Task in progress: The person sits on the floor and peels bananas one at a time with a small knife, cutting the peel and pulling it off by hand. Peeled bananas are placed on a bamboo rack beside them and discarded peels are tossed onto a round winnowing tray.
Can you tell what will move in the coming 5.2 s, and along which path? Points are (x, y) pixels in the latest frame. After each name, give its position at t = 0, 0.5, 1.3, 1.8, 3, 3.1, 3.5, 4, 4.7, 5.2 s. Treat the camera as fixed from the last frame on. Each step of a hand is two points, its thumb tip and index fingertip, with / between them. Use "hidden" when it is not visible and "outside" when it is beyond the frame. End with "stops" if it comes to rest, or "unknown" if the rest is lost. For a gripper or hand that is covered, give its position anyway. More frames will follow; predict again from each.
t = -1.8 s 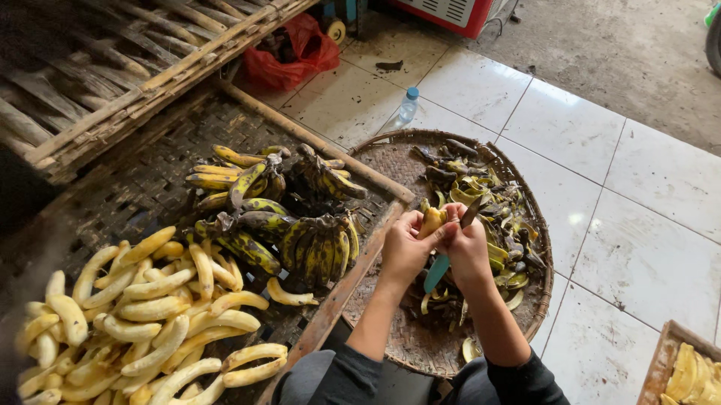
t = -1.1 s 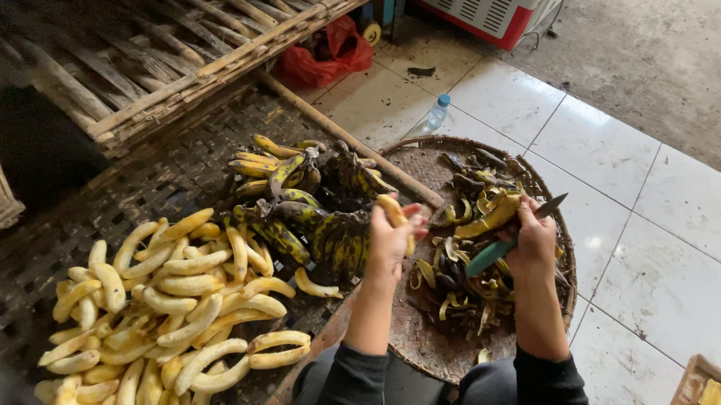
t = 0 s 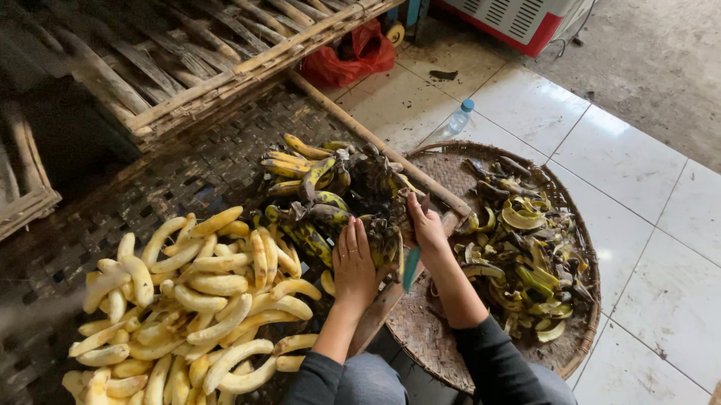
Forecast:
small knife with teal handle: (416, 247) (519, 285) hidden hidden (497, 273) (496, 272) (533, 260) (561, 255) (594, 250) (530, 256)
small banana: hidden (354, 229) (426, 238) (420, 229) (448, 230) (445, 232) (473, 240) (476, 255) (499, 252) (486, 259)
dark banana bunch stem: (392, 220) (465, 317) stops
left hand: (399, 249)/(356, 200) (371, 215)/(352, 210) (423, 217)/(419, 211) (419, 211)/(409, 199) (456, 208)/(471, 200) (457, 208)/(469, 200) (488, 222)/(504, 216) (492, 225)/(522, 231) (538, 248)/(533, 248) (507, 219)/(521, 215)
right hand: (408, 184)/(399, 203) (523, 228)/(507, 225) (512, 280)/(506, 252) (470, 254)/(472, 244) (476, 261)/(482, 248) (478, 257)/(485, 248) (511, 250)/(514, 244) (552, 241)/(544, 234) (588, 228)/(580, 224) (513, 239)/(504, 240)

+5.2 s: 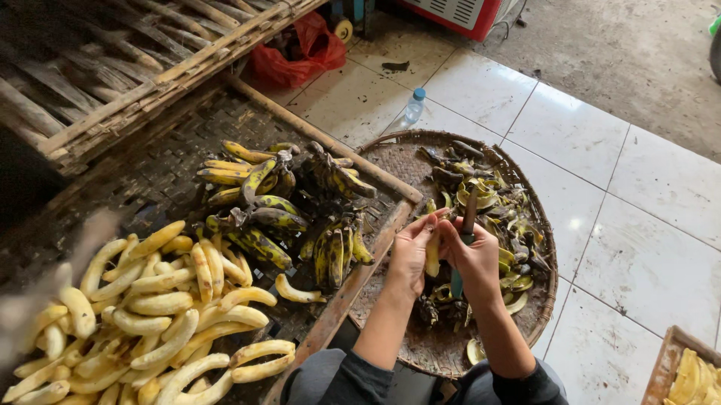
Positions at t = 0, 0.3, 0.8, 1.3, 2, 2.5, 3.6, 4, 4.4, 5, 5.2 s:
small knife with teal handle: (464, 240) (462, 232) (463, 225) (344, 248) (427, 224) hidden (483, 226) (473, 235) (454, 220) (461, 211) (468, 221)
small banana: (434, 247) (430, 242) (397, 213) (149, 291) stops
small banana: hidden hidden hidden hidden (391, 206) (429, 217) (442, 219) (380, 193) (414, 210) (408, 210) (396, 219)
left hand: (434, 204)/(449, 198) (422, 207)/(433, 202) (389, 205)/(385, 210) (276, 212)/(259, 199) (405, 201)/(394, 193) (423, 229)/(422, 208) (452, 224)/(458, 197) (402, 199)/(390, 173) (412, 204)/(415, 190) (428, 200)/(422, 193) (386, 202)/(386, 192)
right hand: (446, 224)/(439, 227) (442, 219)/(437, 224) (461, 201)/(449, 217) (329, 250)/(334, 219) (412, 230)/(414, 223) (444, 213)/(452, 209) (463, 209)/(460, 206) (448, 218)/(449, 215) (433, 204)/(429, 203) (431, 203)/(432, 199) (467, 187)/(452, 200)

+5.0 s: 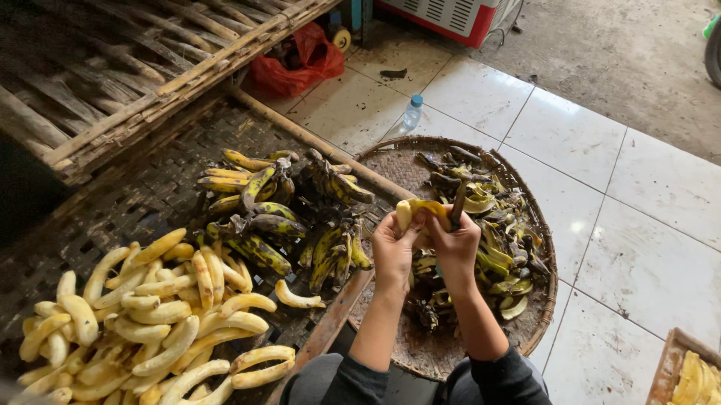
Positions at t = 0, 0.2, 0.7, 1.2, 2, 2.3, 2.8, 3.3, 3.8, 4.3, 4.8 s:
small knife with teal handle: (455, 216) (463, 226) (354, 247) (432, 221) (415, 223) (426, 225) (443, 227) (461, 230) (458, 239) (409, 301) (447, 267)
small banana: (404, 216) (390, 225) (197, 276) stops
small banana: hidden hidden hidden (397, 213) (379, 219) (380, 212) (413, 225) (440, 217) (430, 239) (378, 302) (407, 253)
left hand: (421, 205)/(415, 198) (380, 208)/(379, 198) (219, 228)/(169, 230) (396, 221)/(397, 200) (382, 212)/(374, 211) (375, 207)/(361, 206) (417, 224)/(414, 215) (435, 210)/(429, 213) (425, 226)/(433, 235) (364, 283)/(369, 283) (408, 250)/(410, 248)
right hand: (425, 208)/(426, 204) (460, 191)/(446, 205) (327, 244)/(337, 221) (410, 207)/(408, 199) (419, 227)/(425, 209) (417, 216)/(414, 208) (486, 201)/(482, 197) (451, 217)/(438, 218) (450, 226)/(437, 230) (394, 300)/(390, 295) (429, 265)/(430, 254)

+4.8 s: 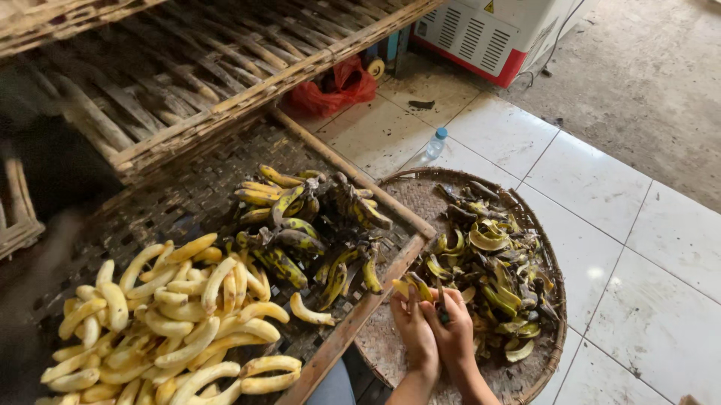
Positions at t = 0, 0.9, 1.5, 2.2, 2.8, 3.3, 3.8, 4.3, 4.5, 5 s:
small knife with teal handle: (443, 308) (426, 311) (415, 313) (455, 293) (449, 298) (444, 302) (446, 296) (455, 291) (458, 289) (463, 278)
small banana: (406, 289) (186, 336) hidden hidden hidden hidden hidden hidden hidden hidden
small banana: hidden hidden (379, 301) (424, 298) (418, 301) (421, 287) (438, 267) (435, 291) (439, 272) (445, 288)
left hand: (407, 287)/(409, 285) (218, 328)/(188, 309) (378, 304)/(379, 293) (431, 299)/(419, 287) (407, 296)/(421, 296) (416, 278)/(420, 272) (439, 264)/(437, 255) (440, 279)/(446, 277) (437, 269)/(440, 267) (452, 276)/(461, 273)
right hand: (426, 304)/(428, 293) (438, 320)/(447, 299) (399, 305)/(401, 287) (459, 297)/(460, 281) (432, 331)/(433, 330) (454, 307)/(452, 288) (451, 305)/(446, 291) (470, 264)/(480, 244) (442, 293)/(445, 270) (486, 249)/(485, 242)

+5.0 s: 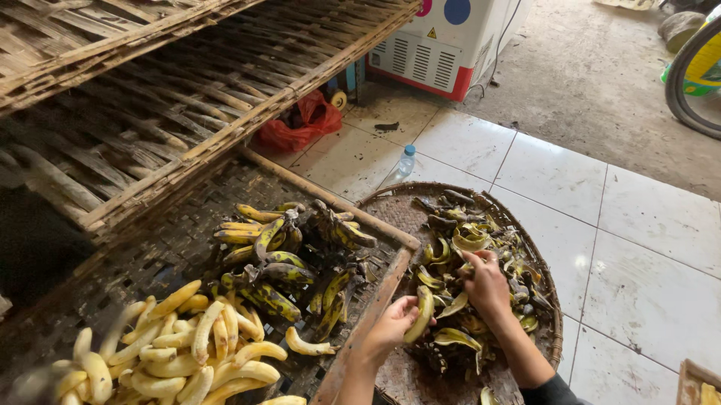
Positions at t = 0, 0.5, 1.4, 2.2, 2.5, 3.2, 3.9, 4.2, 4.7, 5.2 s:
small knife with teal handle: (439, 298) (442, 286) (437, 294) (410, 294) (409, 292) (443, 315) (437, 298) (503, 260) (436, 300) (439, 293)
small banana: (422, 313) (420, 289) (406, 301) hidden hidden hidden hidden hidden hidden hidden
small banana: hidden hidden (331, 317) (331, 317) (351, 305) (406, 297) (405, 311) (414, 326) (417, 284) (418, 300)
left hand: (428, 298)/(437, 293) (407, 272)/(409, 268) (415, 298)/(410, 284) (316, 322)/(288, 301) (366, 287)/(355, 277) (391, 288)/(410, 286) (406, 305)/(413, 303) (414, 315)/(426, 307) (414, 299)/(412, 283) (405, 291)/(406, 286)
right hand: (458, 262)/(456, 255) (425, 275)/(424, 279) (416, 296)/(414, 283) (401, 296)/(400, 283) (412, 299)/(412, 277) (421, 312)/(427, 290) (437, 298)/(440, 289) (493, 248)/(504, 242) (421, 295)/(421, 294) (427, 287)/(419, 288)

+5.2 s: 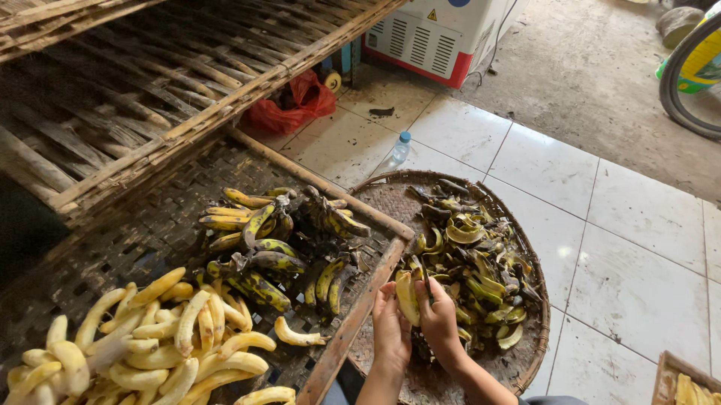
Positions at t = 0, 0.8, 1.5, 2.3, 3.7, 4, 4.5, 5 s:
small knife with teal handle: (428, 288) (443, 262) (408, 283) (420, 290) (444, 277) (439, 285) (430, 286) (449, 301)
small banana: (407, 296) (290, 321) hidden hidden hidden hidden hidden hidden
small banana: (336, 290) (336, 290) (366, 281) (400, 290) (388, 281) (402, 290) (396, 290) (374, 292)
left hand: (393, 284)/(394, 280) (278, 306)/(278, 292) (358, 296)/(336, 272) (395, 294)/(397, 284) (399, 285)/(395, 265) (409, 292)/(398, 263) (403, 288)/(406, 284) (383, 277)/(381, 283)
right hand: (416, 281)/(408, 282) (419, 260)/(427, 257) (387, 265)/(381, 273) (419, 289)/(426, 273) (427, 280)/(431, 264) (409, 285)/(409, 277) (415, 281)/(410, 282) (437, 270)/(437, 281)

